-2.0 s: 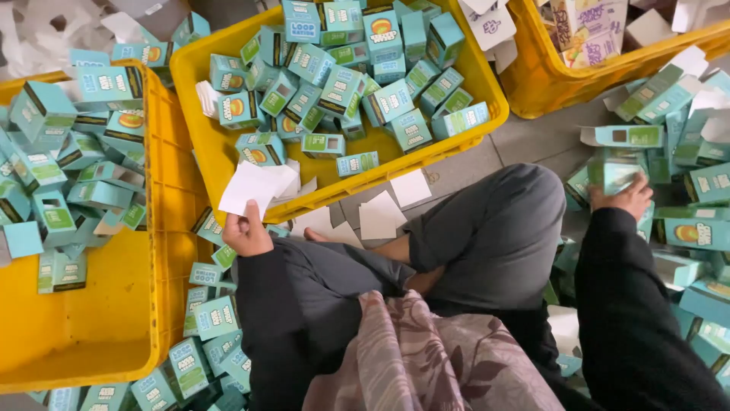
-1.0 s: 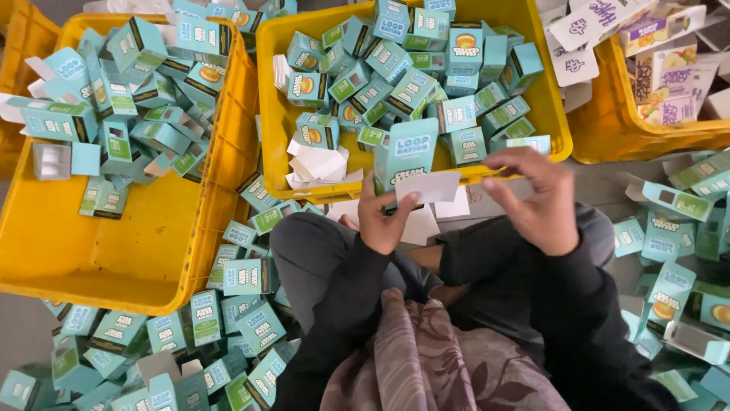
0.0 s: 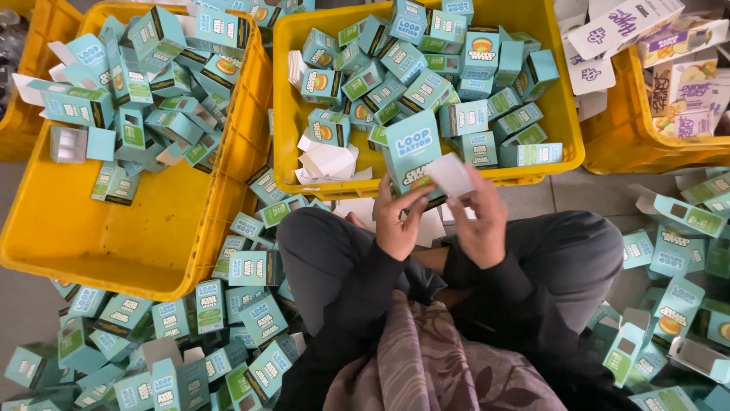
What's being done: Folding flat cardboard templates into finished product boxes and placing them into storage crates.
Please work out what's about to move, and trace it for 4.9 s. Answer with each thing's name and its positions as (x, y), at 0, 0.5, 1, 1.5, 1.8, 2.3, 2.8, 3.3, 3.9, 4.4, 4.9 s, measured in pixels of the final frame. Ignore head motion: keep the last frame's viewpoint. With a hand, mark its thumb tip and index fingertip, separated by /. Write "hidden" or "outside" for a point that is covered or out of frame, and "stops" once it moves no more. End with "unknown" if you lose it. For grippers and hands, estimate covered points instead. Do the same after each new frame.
teal product box: (412, 154) (436, 197) (474, 227) (460, 240) (429, 215) (460, 234) (433, 200) (430, 203) (421, 206) stops
white cardboard insert: (449, 175) (559, 158) (537, 172) (510, 173) (529, 191) (474, 237) (495, 183) (465, 210) hidden hidden hidden
left hand: (422, 196)/(434, 189) (429, 222)/(399, 188) (474, 260)/(446, 230) (486, 273)/(453, 214) (446, 233)/(407, 184) (490, 279)/(452, 187) (438, 225)/(423, 192) (435, 218)/(442, 199) (425, 224)/(418, 243) (411, 234)/(393, 194) (413, 233)/(399, 192)
right hand: (454, 198)/(472, 163) (550, 195)/(563, 148) (553, 184)/(517, 183) (534, 187)/(495, 193) (534, 225)/(528, 181) (480, 273)/(484, 229) (502, 218)/(530, 174) (479, 239)/(469, 192) (445, 217)/(431, 205) (422, 208)/(425, 217) (418, 209)/(422, 219)

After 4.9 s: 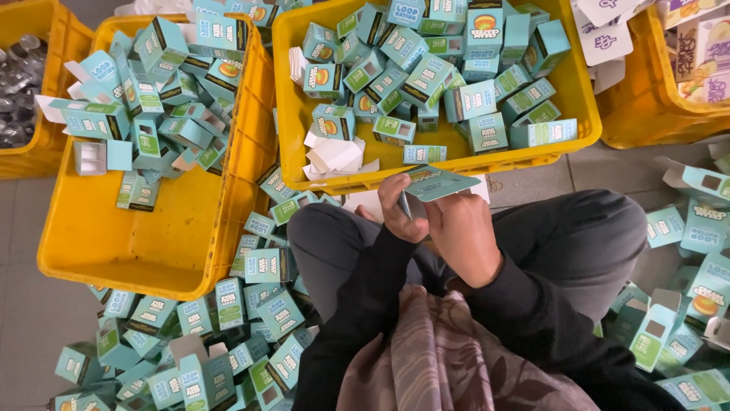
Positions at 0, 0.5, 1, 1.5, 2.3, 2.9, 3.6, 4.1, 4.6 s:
teal product box: (428, 192) (421, 182) (438, 189) (444, 192) (450, 189) (451, 189) (447, 184) (445, 219) (450, 41)
white cardboard insert: hidden (419, 186) (439, 194) hidden hidden hidden hidden hidden hidden
left hand: (422, 222)/(405, 182) (453, 194)/(388, 182) (458, 210)/(419, 192) (467, 212)/(425, 171) (471, 212)/(430, 157) (472, 213)/(429, 155) (473, 210)/(418, 144) (459, 262)/(414, 188) (424, 236)/(402, 207)
right hand: (425, 198)/(431, 208) (458, 208)/(473, 170) (444, 214)/(450, 178) (445, 213)/(478, 171) (459, 175)/(454, 161) (448, 190)/(439, 162) (443, 185)/(433, 162) (458, 215)/(451, 183) (484, 145)/(481, 124)

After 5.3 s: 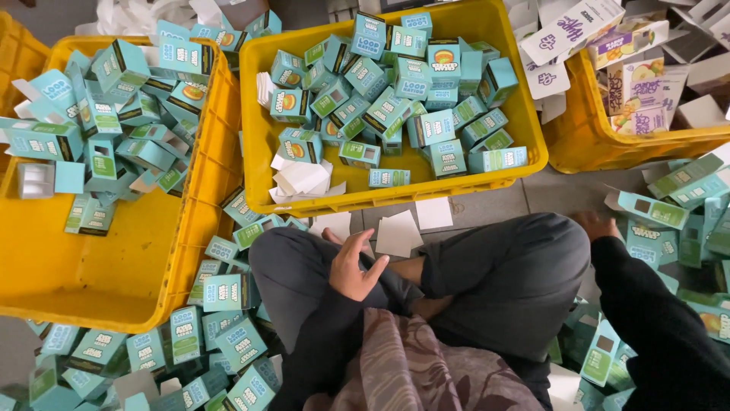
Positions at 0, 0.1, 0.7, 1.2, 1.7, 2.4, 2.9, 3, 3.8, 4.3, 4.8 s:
teal product box: (651, 210) (651, 210) (651, 210) (579, 158) (394, 209) (230, 168) (225, 168) (222, 167) (282, 173) (279, 176) (303, 174)
white cardboard insert: hidden hidden hidden hidden hidden (306, 173) (300, 174) (300, 172) (323, 194) (335, 180) (311, 169)
left hand: (386, 259)/(370, 231) (386, 259)/(371, 229) (387, 259)/(372, 231) (398, 247)/(384, 216) (407, 222)/(386, 183) (268, 166)/(237, 167) (266, 166)/(235, 169) (263, 165)/(235, 168) (285, 176)/(296, 174) (299, 176)/(292, 167) (327, 184)/(300, 163)
right hand: (570, 235)/(567, 213) (572, 240)/(567, 211) (601, 280)/(580, 249) (632, 173)/(657, 117) (426, 182)/(386, 202) (332, 177)/(320, 170) (313, 180)/(306, 173) (309, 184)/(306, 178) (322, 178)/(322, 175) (337, 191)/(334, 166) (325, 177)/(305, 175)

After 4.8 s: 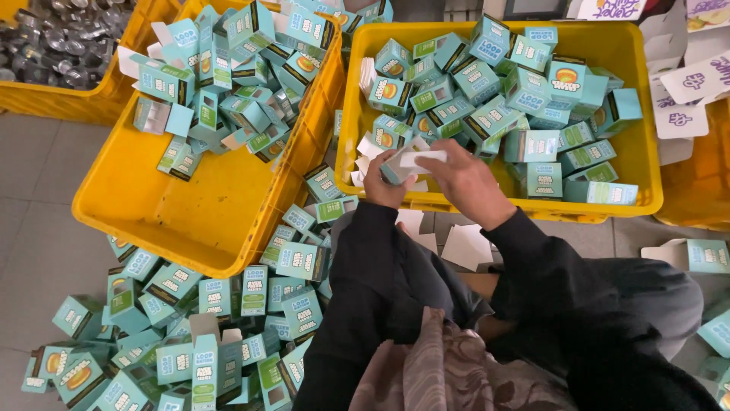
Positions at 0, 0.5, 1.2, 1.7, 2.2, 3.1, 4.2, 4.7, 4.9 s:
teal product box: (404, 163) (405, 164) (402, 161) (459, 205) (481, 239) (521, 218) (528, 217) (506, 235) (494, 260)
left hand: (416, 178)/(396, 152) (410, 177)/(399, 149) (404, 166)/(395, 146) (478, 224)/(455, 185) (497, 256)/(478, 208) (540, 250)/(511, 181) (545, 249)/(500, 163) (528, 262)/(479, 182) (508, 285)/(474, 210)
right hand: (434, 169)/(417, 164) (418, 164)/(412, 168) (401, 172)/(406, 176) (478, 202)/(491, 161) (511, 219)/(504, 216) (544, 215)/(596, 181) (559, 205)/(542, 186) (506, 240)/(506, 206) (501, 263)/(496, 236)

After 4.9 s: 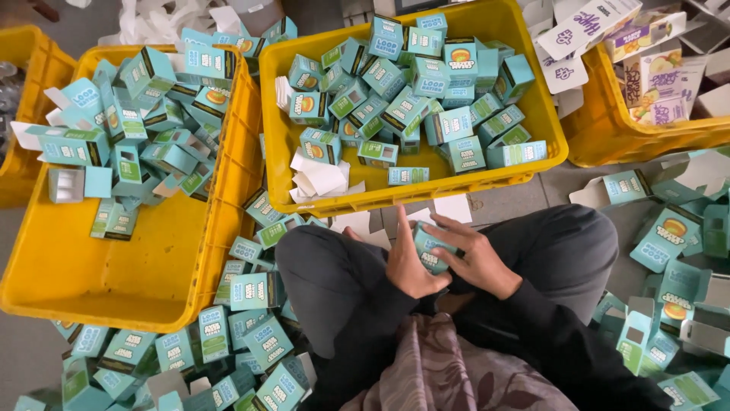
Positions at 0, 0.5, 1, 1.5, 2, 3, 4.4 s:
teal product box: (433, 248) (474, 159) (474, 119) stops
teal product box: (666, 237) (666, 237) (666, 237) (687, 237) (660, 152) (379, 180) (253, 186)
left hand: (448, 270)/(399, 207) (417, 232)/(371, 182) (323, 201)/(309, 185) (333, 202)/(319, 186) (372, 204)/(348, 171) (394, 188)/(369, 165) (267, 175)/(242, 188)
right hand: (433, 252)/(423, 227) (492, 158)/(510, 133) (679, 195)/(711, 182) (651, 242)/(682, 233) (692, 182)/(696, 165) (388, 152)/(394, 161) (328, 198)/(312, 171)

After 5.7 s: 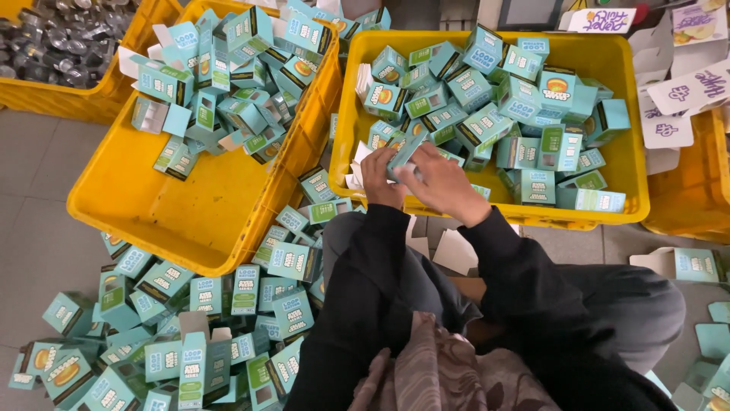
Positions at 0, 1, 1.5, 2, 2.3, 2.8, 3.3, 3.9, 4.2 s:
teal product box: (406, 153) (403, 152) (403, 153) (409, 159) (406, 164) (405, 160) (413, 160) (481, 227) (487, 219)
left hand: (404, 165)/(398, 151) (408, 164)/(392, 146) (414, 173)/(395, 146) (429, 173)/(405, 148) (424, 173)/(403, 147) (420, 169)/(396, 147) (425, 179)/(398, 152) (487, 236)/(469, 196) (492, 228)/(436, 173)
right hand: (398, 169)/(405, 161) (413, 157)/(408, 162) (412, 155)/(404, 161) (420, 149)/(412, 155) (424, 159)/(414, 163) (418, 158)/(408, 150) (421, 182)/(420, 160) (501, 216)/(501, 200) (498, 213)/(504, 199)

